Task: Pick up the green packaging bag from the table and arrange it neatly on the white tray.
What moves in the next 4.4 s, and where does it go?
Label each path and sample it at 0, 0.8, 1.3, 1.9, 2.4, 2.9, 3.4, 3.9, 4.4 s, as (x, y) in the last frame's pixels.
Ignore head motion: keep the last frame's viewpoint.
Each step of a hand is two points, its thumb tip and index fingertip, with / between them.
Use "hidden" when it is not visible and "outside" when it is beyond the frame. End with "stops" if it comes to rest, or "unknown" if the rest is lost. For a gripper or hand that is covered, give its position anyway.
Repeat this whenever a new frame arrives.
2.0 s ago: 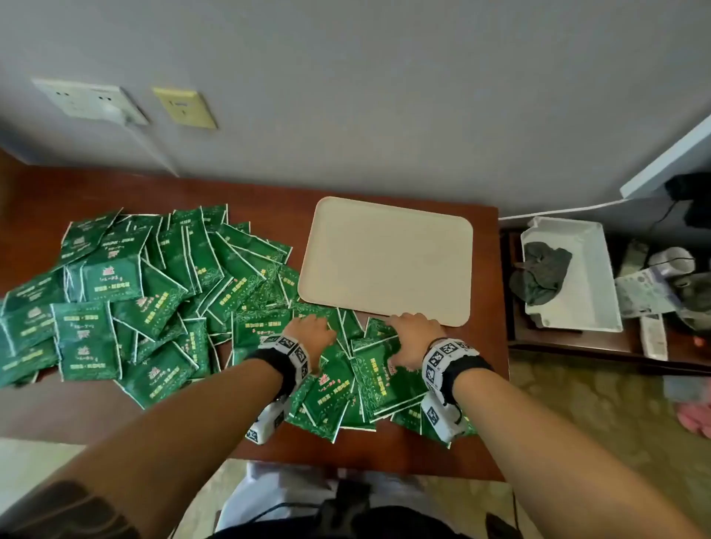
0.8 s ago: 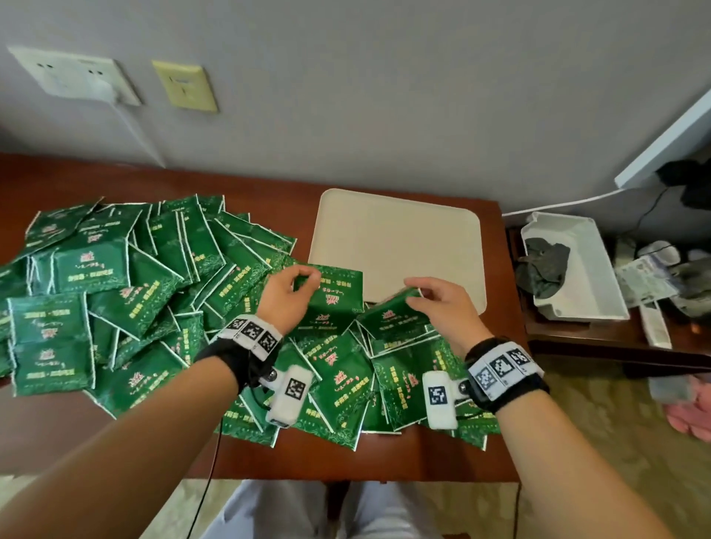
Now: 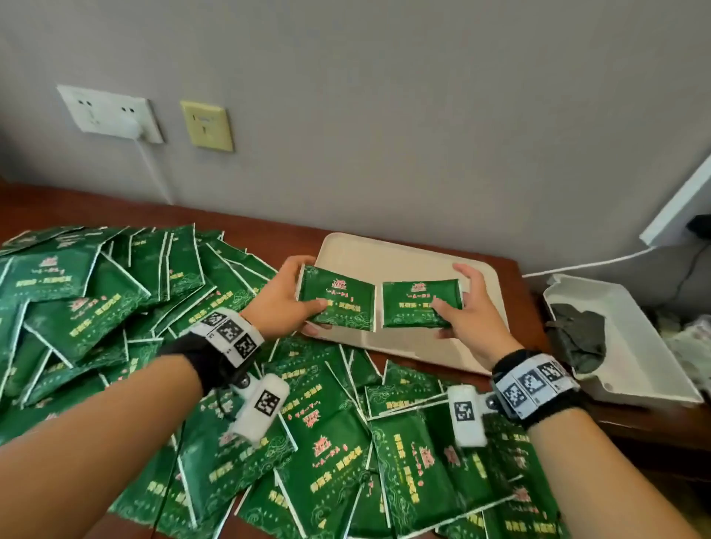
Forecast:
green packaging bag: (337, 298) (353, 294) (352, 264) (352, 254) stops
green packaging bag: (421, 303) (413, 299) (409, 273) (408, 261) stops
left hand: (326, 305)/(320, 264) (376, 324)/(370, 298) (371, 286)/(365, 264) (370, 284)/(365, 254) (370, 283)/(364, 253) (377, 344)/(383, 306) (376, 346)/(382, 309) (372, 346)/(380, 310) (359, 427)/(370, 396)
right hand: (436, 300)/(447, 267) (392, 322)/(397, 295) (383, 292)/(394, 270) (385, 290)/(393, 258) (388, 286)/(391, 255) (407, 331)/(411, 302) (420, 344)/(422, 318) (420, 342)/(421, 317) (419, 437)/(410, 399)

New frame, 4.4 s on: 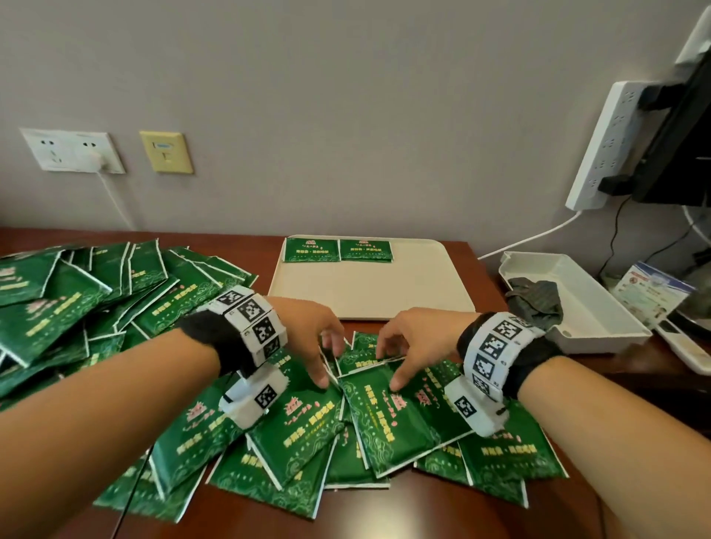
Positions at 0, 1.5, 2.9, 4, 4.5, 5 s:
green packaging bag: (317, 365) (324, 294) (313, 277) (310, 268) stops
green packaging bag: (372, 347) (395, 273) (369, 271) stops
green packaging bag: (295, 425) (295, 425) (295, 425) (295, 425) (289, 392) (305, 371)
green packaging bag: (402, 413) (402, 413) (402, 413) (402, 413) (416, 402) (410, 368)
left hand: (329, 385)/(339, 359) (316, 294)/(307, 290) (314, 283)/(333, 269) (321, 316)/(328, 306) (301, 373)/(326, 348) (315, 323)/(312, 321)
right hand: (389, 385)/(379, 357) (403, 271)/(403, 253) (358, 295)/(353, 271) (357, 314)/(362, 305) (396, 393)/(391, 363) (394, 348)/(402, 326)

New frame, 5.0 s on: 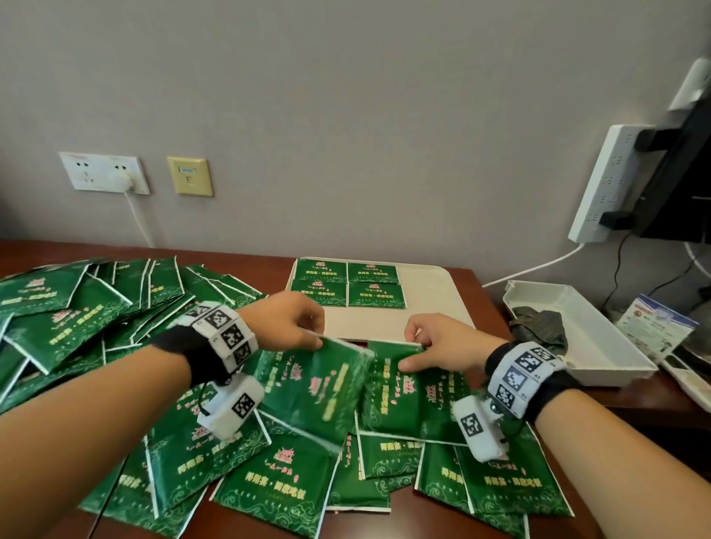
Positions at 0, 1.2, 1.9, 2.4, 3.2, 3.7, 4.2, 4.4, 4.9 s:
green packaging bag: (311, 389) (297, 357) (332, 310) (316, 298) (316, 315) stops
green packaging bag: (413, 391) (369, 360) (357, 366) (376, 333) (382, 318) (379, 318) (376, 321) (375, 321) (370, 316)
left hand: (322, 342)/(319, 340) (293, 352)/(295, 330) (331, 302)/(331, 285) (309, 289)/(310, 279) (311, 313)/(313, 294) (333, 335)/(340, 312) (334, 352)/(339, 319) (333, 352)/(340, 320) (335, 365)/(336, 351)
right hand: (398, 370)/(406, 349) (393, 375)/(390, 336) (377, 383)/(392, 344) (395, 311)/(394, 298) (393, 318)/(391, 300) (370, 325)/(372, 306) (358, 338)/(360, 319) (356, 339)/(359, 320) (355, 349)/(358, 330)

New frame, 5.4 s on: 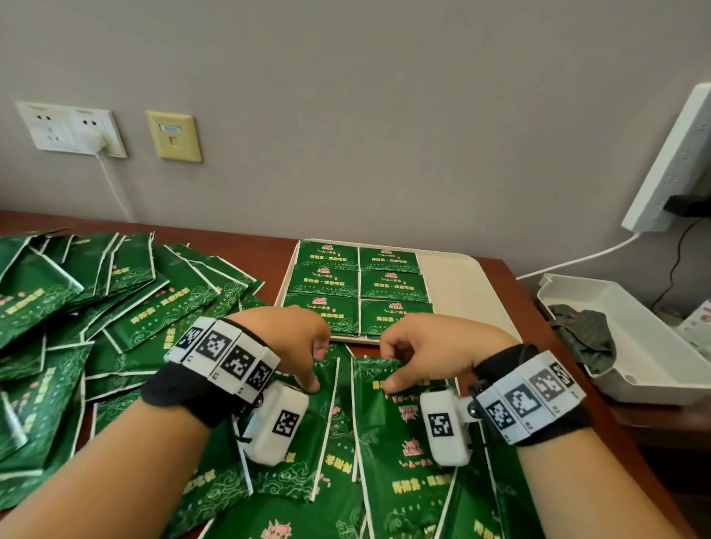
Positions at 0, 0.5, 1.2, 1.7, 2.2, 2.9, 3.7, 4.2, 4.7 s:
green packaging bag: (298, 428) (275, 319) (324, 405) (328, 410) (331, 373) (336, 268) (448, 252) (461, 261) (462, 261)
green packaging bag: (402, 433) (406, 333) (394, 325) (389, 349) (394, 301) (447, 268) (468, 283) (458, 285) (456, 286)
left hand: (321, 387)/(321, 362) (297, 271)/(298, 271) (359, 399)/(362, 352) (352, 383)/(361, 355) (333, 322)/(340, 315) (307, 279)/(321, 260) (430, 252)/(428, 255) (442, 265)/(444, 264) (450, 273)/(452, 268)
right hand: (381, 388)/(394, 372) (431, 298)/(424, 269) (432, 307)/(417, 263) (398, 314)/(401, 307) (414, 268)/(403, 269) (439, 288)/(447, 260) (459, 299)/(471, 279) (468, 306)/(456, 285) (476, 309)/(454, 286)

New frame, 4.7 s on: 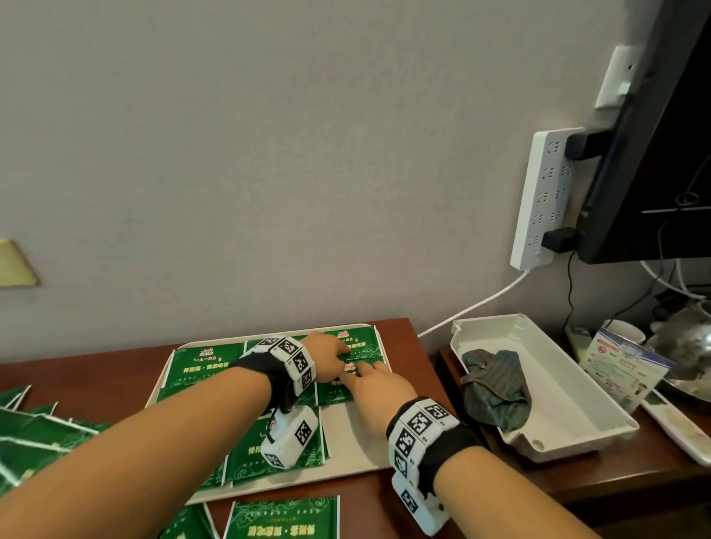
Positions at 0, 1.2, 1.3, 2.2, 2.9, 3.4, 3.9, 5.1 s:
green packaging bag: (283, 520) outside outside outside (350, 483) (363, 417) (362, 426) (362, 426)
green packaging bag: (189, 525) outside outside outside outside (208, 391) (192, 389) (201, 365)
left hand: (340, 360)/(348, 347) outside/(273, 528) outside/(273, 529) outside outside (176, 405)/(180, 407) (164, 399)/(156, 392) (232, 403)/(232, 378)
right hand: (369, 401)/(348, 373) (363, 538)/(366, 523) (377, 513)/(374, 483) outside (351, 484)/(348, 463) (374, 410)/(394, 385) (337, 464)/(333, 423) (281, 475)/(285, 446)

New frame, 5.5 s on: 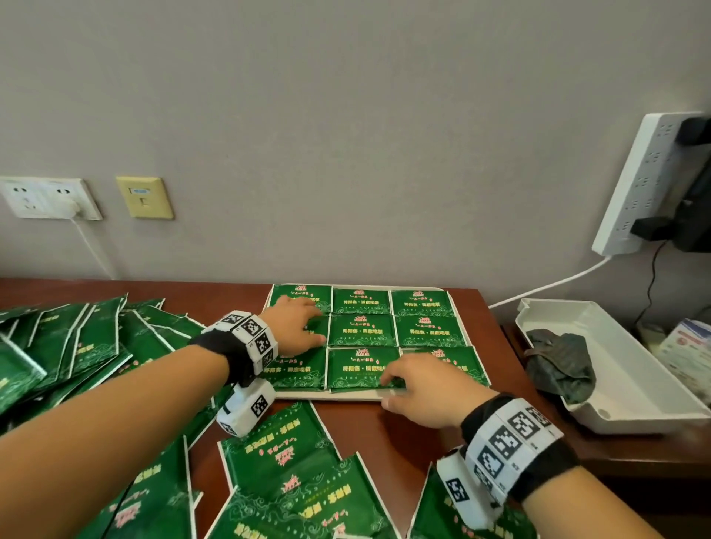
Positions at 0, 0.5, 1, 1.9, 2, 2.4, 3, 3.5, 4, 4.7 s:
green packaging bag: outside outside outside outside outside (340, 454) (359, 288) (368, 296) (369, 298) (355, 306)
green packaging bag: (461, 513) outside (474, 465) outside outside (433, 410) (423, 295) (419, 298) (422, 296) (417, 309)
left hand: (327, 338)/(322, 314) outside/(329, 508) (285, 432)/(286, 418) outside/(372, 471) outside/(361, 477) (351, 380)/(355, 375) (340, 265)/(344, 267) (370, 290)/(370, 280) (353, 313)/(377, 299) (294, 471)/(283, 436)
right hand: (380, 398)/(380, 382) outside/(428, 450) (461, 438)/(465, 428) outside/(375, 478) outside/(398, 507) (429, 398)/(420, 344) (438, 300)/(432, 283) (424, 313)/(419, 298) (408, 327)/(407, 307) (334, 502)/(335, 447)

